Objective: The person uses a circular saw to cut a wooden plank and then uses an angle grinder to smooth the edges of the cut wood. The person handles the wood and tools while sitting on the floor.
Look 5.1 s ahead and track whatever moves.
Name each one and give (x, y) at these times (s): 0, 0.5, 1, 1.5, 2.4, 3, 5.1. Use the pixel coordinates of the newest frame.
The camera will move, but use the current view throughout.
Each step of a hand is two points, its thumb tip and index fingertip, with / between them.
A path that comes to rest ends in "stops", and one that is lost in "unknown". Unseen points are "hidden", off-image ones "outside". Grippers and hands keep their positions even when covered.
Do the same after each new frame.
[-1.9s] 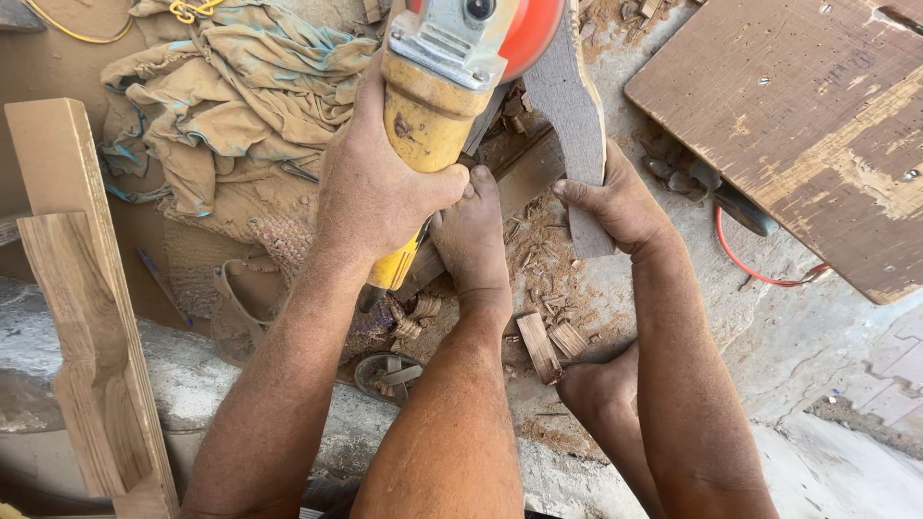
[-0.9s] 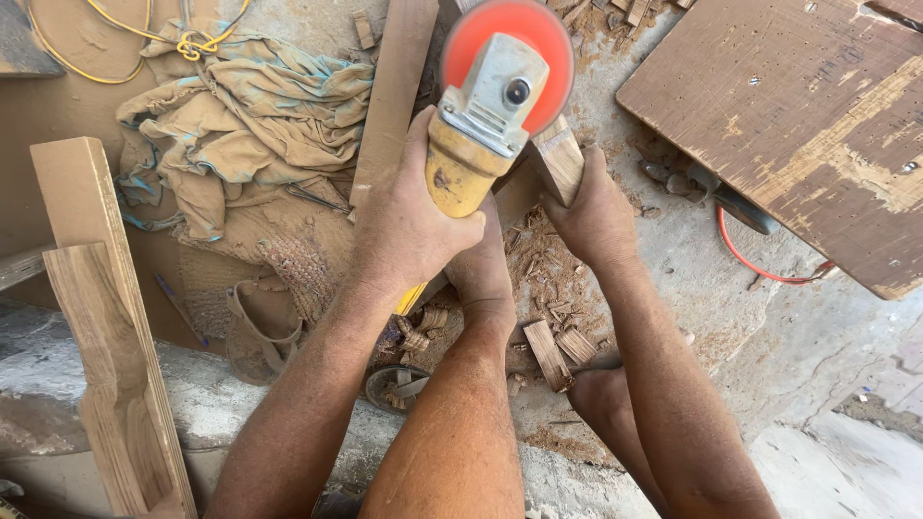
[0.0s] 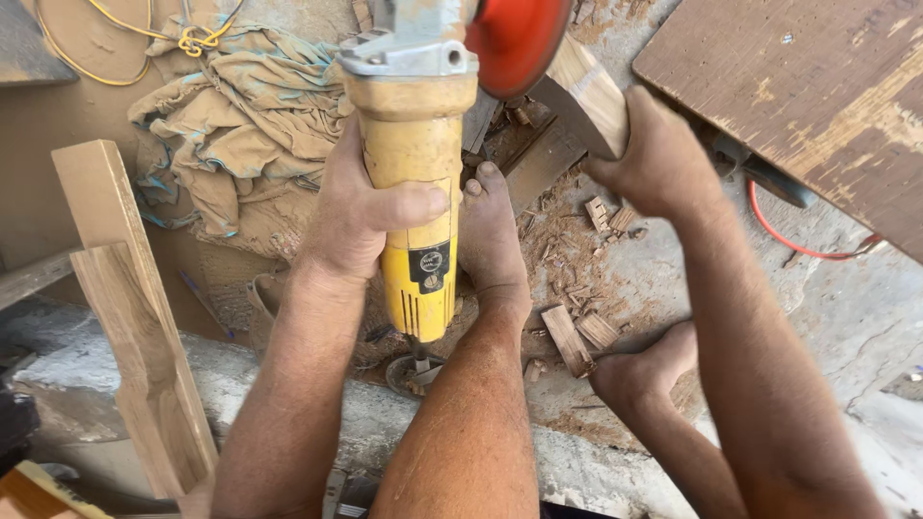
yellow angle grinder with red disc: (415, 144) (444, 131) (490, 121) (497, 119) (534, 126) (499, 121) (565, 146)
curved wooden piece: (570, 79) (542, 56) (514, 32) (521, 27) (574, 21) (548, 29) hidden
left hand: (435, 192)/(437, 112) (440, 163)/(477, 125) (485, 149)/(502, 107) (495, 149)/(512, 118) (547, 184)/(536, 135) (509, 166)/(511, 122) (587, 197)/(564, 112)
right hand: (589, 167)/(618, 119) (575, 185)/(590, 143) (501, 232)/(498, 212) (494, 228)/(491, 224) (492, 225)/(495, 219) (488, 228)/(500, 211) unknown

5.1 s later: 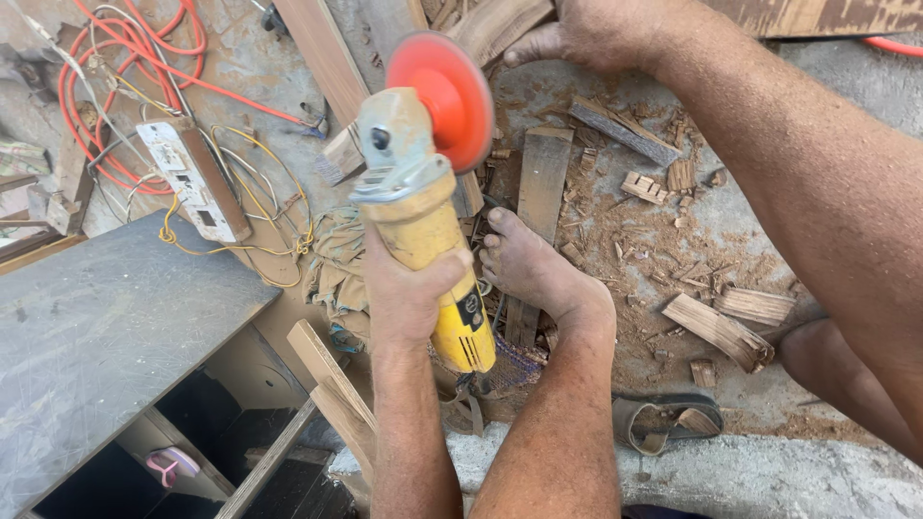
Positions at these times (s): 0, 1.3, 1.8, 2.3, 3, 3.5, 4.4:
yellow angle grinder with red disc: (421, 228) (349, 230) (348, 234) (354, 231) (367, 237) (376, 242) (360, 242)
curved wooden piece: hidden hidden (426, 83) (426, 78) (432, 67) (434, 63) hidden
left hand: (461, 253)/(416, 199) (349, 262)/(377, 208) (351, 262)/(376, 210) (359, 262)/(380, 207) (375, 270)/(388, 207) (382, 276)/(394, 212) (370, 268)/(384, 206)

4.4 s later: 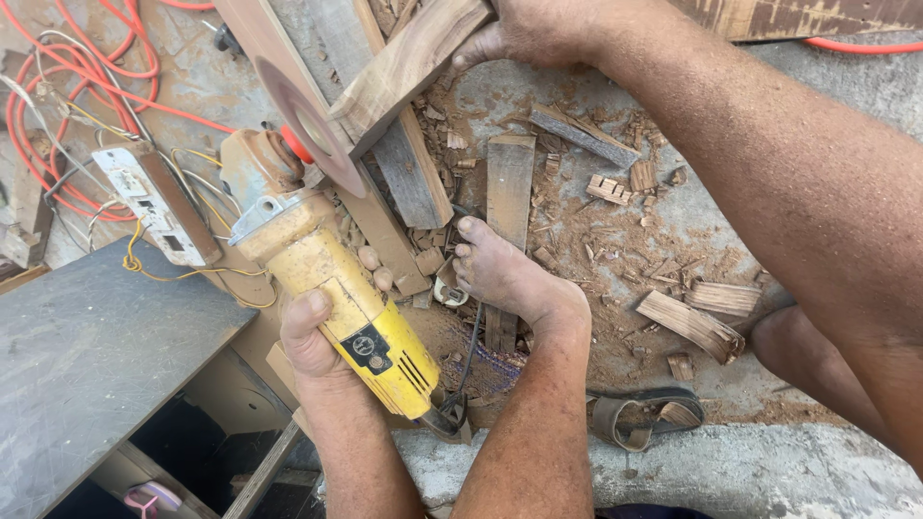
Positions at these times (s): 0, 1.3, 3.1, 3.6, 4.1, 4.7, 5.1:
yellow angle grinder with red disc: (314, 267) (332, 265) (313, 266) (331, 265) (321, 254) (328, 252) (338, 254)
left hand: (323, 295)/(341, 227) (334, 300)/(349, 232) (317, 299)/(346, 240) (330, 296)/(359, 238) (323, 289)/(349, 223) (332, 287)/(352, 224) (359, 283)/(366, 231)

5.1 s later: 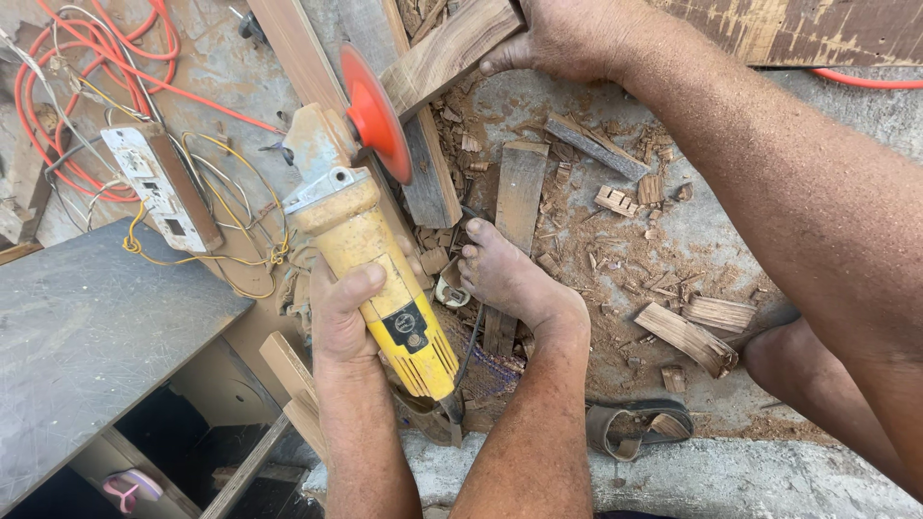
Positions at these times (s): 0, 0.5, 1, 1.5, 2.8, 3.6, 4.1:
yellow angle grinder with red disc: (355, 242) (397, 239) (343, 252) (346, 251) (395, 239) (356, 326) (350, 342)
curved wooden piece: (425, 72) (459, 51) (422, 84) (418, 83) (457, 63) (411, 151) (392, 159)
left hand: (375, 272)/(381, 223) (441, 271)/(391, 210) (355, 289)/(378, 236) (355, 284)/(377, 232) (432, 265)/(395, 208) (374, 359)/(375, 298) (359, 372)/(373, 324)
right hand: (488, 72)/(501, 15) (498, 80)/(495, 9) (510, 67)/(528, 22) (496, 71)/(516, 23) (504, 85)/(493, 9) (510, 155)/(527, 108) (477, 229)/(494, 186)

